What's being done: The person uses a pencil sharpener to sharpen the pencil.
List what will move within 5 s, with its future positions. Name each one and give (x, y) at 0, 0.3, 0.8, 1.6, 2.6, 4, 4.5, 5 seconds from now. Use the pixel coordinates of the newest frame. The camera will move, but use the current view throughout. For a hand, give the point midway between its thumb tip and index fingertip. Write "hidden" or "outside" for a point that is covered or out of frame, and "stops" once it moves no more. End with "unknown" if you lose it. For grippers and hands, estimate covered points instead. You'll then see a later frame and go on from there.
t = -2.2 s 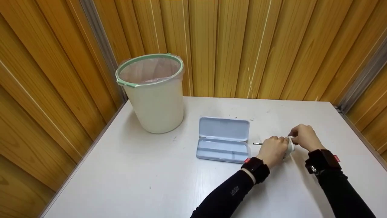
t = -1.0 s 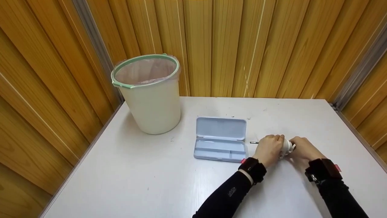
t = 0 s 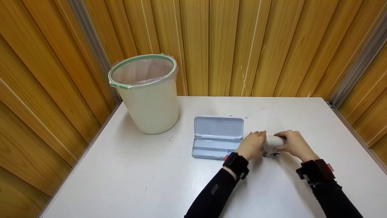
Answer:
dark pencil: (259, 141) (261, 141) (261, 141) (258, 141) (237, 136) (214, 144) stops
left hand: (268, 144) (265, 145) (265, 144) (259, 144) (236, 138) (214, 145) stops
right hand: (277, 146) (277, 146) (277, 146) (278, 146) (277, 146) (277, 146) (253, 143) (241, 153)

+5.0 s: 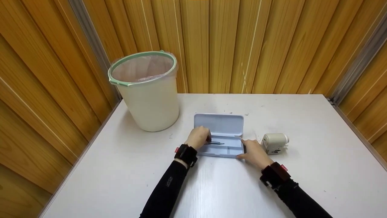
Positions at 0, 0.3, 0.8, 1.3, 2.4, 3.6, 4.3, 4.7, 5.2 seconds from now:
white hand-crank pencil sharpener: (273, 144) (273, 144) (273, 144) (273, 144) (268, 139) (257, 139) (254, 132) (252, 130) (249, 128)
dark pencil: (213, 143) (210, 145) (205, 145) hidden (204, 141) stops
light blue pencil case: (219, 136) (214, 136) (209, 137) stops
left hand: (213, 143) (208, 144) (204, 144) (222, 141) (256, 141) (256, 143) (249, 135) (252, 136) (248, 134)
right hand: (241, 151) (237, 153) (232, 153) (266, 140) (273, 138) (260, 141) (258, 135) (255, 132) (256, 135)

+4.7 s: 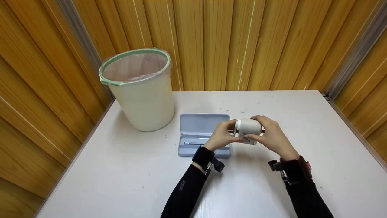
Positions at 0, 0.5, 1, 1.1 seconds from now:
white hand-crank pencil sharpener: (248, 130) (245, 127) (232, 122) hidden
left hand: (249, 134) (244, 132) (234, 128) unknown
right hand: (251, 130) (252, 133) (268, 128) unknown

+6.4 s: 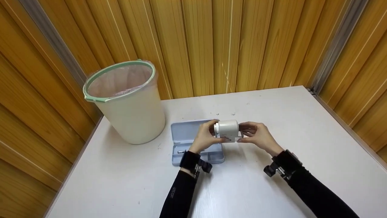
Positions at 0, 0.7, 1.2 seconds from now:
white hand-crank pencil sharpener: hidden (235, 134) (245, 140)

